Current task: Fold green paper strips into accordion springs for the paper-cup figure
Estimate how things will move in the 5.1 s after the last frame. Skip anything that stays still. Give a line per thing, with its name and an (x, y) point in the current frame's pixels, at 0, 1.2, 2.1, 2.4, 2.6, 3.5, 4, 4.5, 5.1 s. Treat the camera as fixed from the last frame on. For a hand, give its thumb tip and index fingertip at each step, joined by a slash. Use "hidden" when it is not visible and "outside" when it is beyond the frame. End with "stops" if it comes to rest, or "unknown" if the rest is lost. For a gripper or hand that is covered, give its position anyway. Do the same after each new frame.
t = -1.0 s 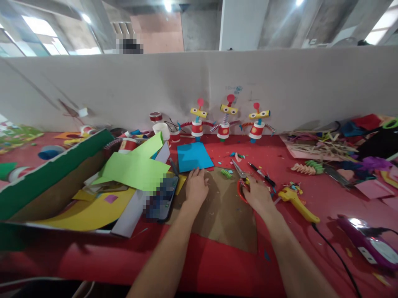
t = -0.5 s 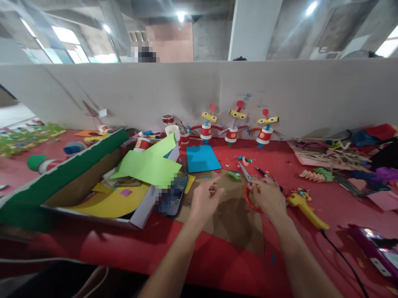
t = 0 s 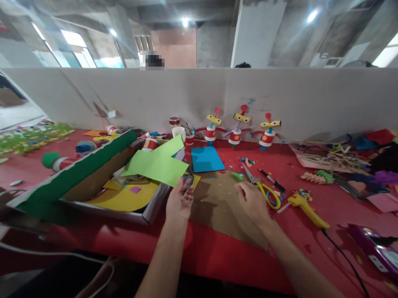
light green paper strip: (157, 168) (244, 224) (236, 225) (233, 223) (232, 216) (237, 220) (240, 224) stops
left hand: (183, 178)/(185, 180) (196, 215)/(192, 203) (236, 252)/(247, 233) (237, 248)/(245, 232) (219, 231)/(228, 220) (206, 213)/(203, 211) (207, 211)/(205, 205) (208, 210)/(203, 200) (210, 214)/(209, 213)
right hand: (238, 186)/(237, 192) (285, 232)/(288, 236) (291, 238)/(278, 221) (288, 247)/(277, 237) (283, 235)/(281, 238) (283, 230)/(289, 239) (284, 232)/(293, 244) (285, 233)/(293, 245) (287, 241)/(273, 233)

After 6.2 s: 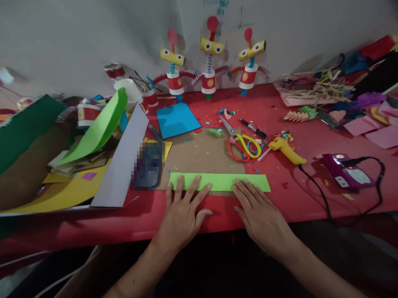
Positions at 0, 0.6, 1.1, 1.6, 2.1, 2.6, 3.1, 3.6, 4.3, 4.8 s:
light green paper strip: (220, 182) (220, 182) (218, 183) (218, 182) (231, 153) (227, 196) (195, 135) (186, 133) stops
red and yellow scissors: (238, 141) (238, 141) (238, 141) (238, 141) (238, 141) (238, 141) (238, 141) (238, 141) (238, 135) (226, 199)
left hand: (208, 210)/(212, 186) (210, 211)/(214, 188) (209, 213)/(199, 181) (193, 183)/(195, 174) (210, 185)/(210, 184) (209, 221)/(210, 216) (204, 150)/(200, 148) (201, 141)/(194, 137) stops
right hand: (237, 209)/(231, 187) (233, 211)/(234, 188) (262, 211)/(260, 189) (265, 207)/(264, 189) (244, 197)/(245, 180) (266, 156)/(265, 163) (218, 160)/(215, 161) (229, 152)/(227, 153) (239, 145)/(242, 130) (234, 200)/(217, 209)

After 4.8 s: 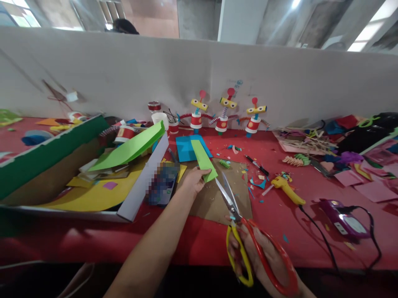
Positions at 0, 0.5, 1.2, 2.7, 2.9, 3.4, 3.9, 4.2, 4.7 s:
red and yellow scissors: (240, 223) (236, 213) (234, 195) (226, 172) (226, 173) (226, 175) (226, 174) (226, 175) (229, 173)
left hand: (213, 170)/(209, 165) (215, 169)/(210, 163) (216, 168)/(208, 163) (206, 162)/(205, 161) (205, 162)/(203, 160) (206, 162)/(204, 159) (203, 161)/(205, 160) (205, 161)/(206, 159) (207, 163)/(207, 161)
right hand: (246, 225)/(229, 234) (247, 210)/(229, 212) (250, 193)/(229, 203) (236, 177)/(220, 189) (238, 178)/(227, 193) (240, 178)/(222, 190) (241, 178)/(226, 191) (239, 179)/(229, 193) (243, 177)/(230, 195)

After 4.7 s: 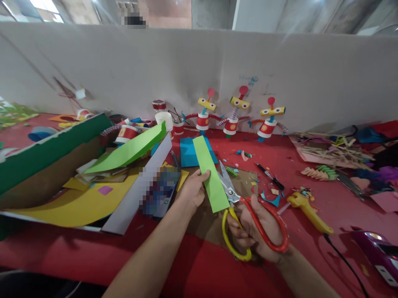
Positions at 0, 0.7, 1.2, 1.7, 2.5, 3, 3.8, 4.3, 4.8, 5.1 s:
light green paper strip: (210, 173) (208, 178) (208, 178) (208, 179) (227, 192) (225, 188) (197, 161) (193, 160) (199, 160) (205, 162)
red and yellow scissors: (239, 204) (236, 206) (234, 205) (238, 203) (251, 195) (246, 196) (243, 201) (242, 203) (241, 205) (241, 206)
left hand: (211, 172)/(212, 169) (210, 167)/(211, 169) (207, 169)/(212, 171) (210, 171)/(213, 174) (218, 173)/(218, 170) (215, 174)/(218, 175) (207, 171)/(206, 168) (201, 166)/(199, 162) (208, 167)/(205, 164) (217, 173)/(212, 167)
right hand: (254, 194)/(237, 218) (250, 196)/(232, 215) (248, 196)/(233, 215) (252, 194)/(235, 214) (255, 196)/(241, 202) (230, 212)/(231, 210) (253, 200)/(231, 197) unknown

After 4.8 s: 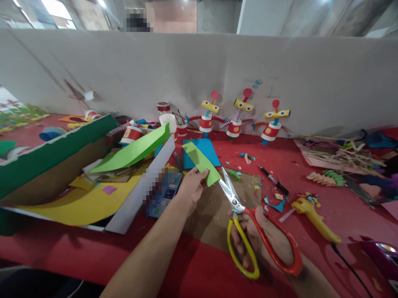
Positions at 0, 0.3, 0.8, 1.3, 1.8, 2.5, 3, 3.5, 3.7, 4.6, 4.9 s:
light green paper strip: (201, 162) (208, 165) (207, 166) (216, 170) (216, 176) (219, 180) (218, 186) (225, 194) (222, 197) (216, 191) (212, 188)
red and yellow scissors: (244, 209) (244, 210) (246, 210) (247, 208) (243, 210) (248, 207) (242, 209) (245, 207) (243, 210) (268, 200) (246, 171)
left hand: (211, 170)/(208, 166) (220, 176)/(215, 169) (219, 178)/(213, 168) (225, 183)/(220, 172) (216, 171)/(216, 169) (221, 178)/(221, 173) (216, 172)/(217, 171) (222, 179)/(223, 177) (218, 174)/(220, 173) (218, 175)/(213, 167) (213, 172)/(208, 167)

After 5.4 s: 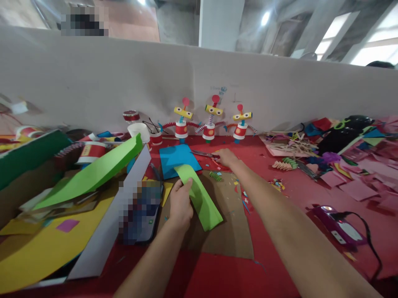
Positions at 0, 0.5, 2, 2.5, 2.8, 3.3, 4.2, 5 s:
light green paper strip: (199, 197) (199, 191) (196, 201) (203, 197) (204, 191) (214, 227) (210, 230) (221, 228)
light green paper strip: hidden (205, 182) (208, 188) (213, 190) (198, 181) stops
left hand: (195, 179)/(192, 178) (198, 184)/(196, 178) (179, 173)/(197, 170) (192, 175)/(199, 165) (198, 175)/(202, 168) (196, 213)/(197, 206) (224, 240)/(225, 241) (212, 234)/(200, 238)
right hand: (217, 157)/(213, 154) (236, 185)/(232, 185) unknown

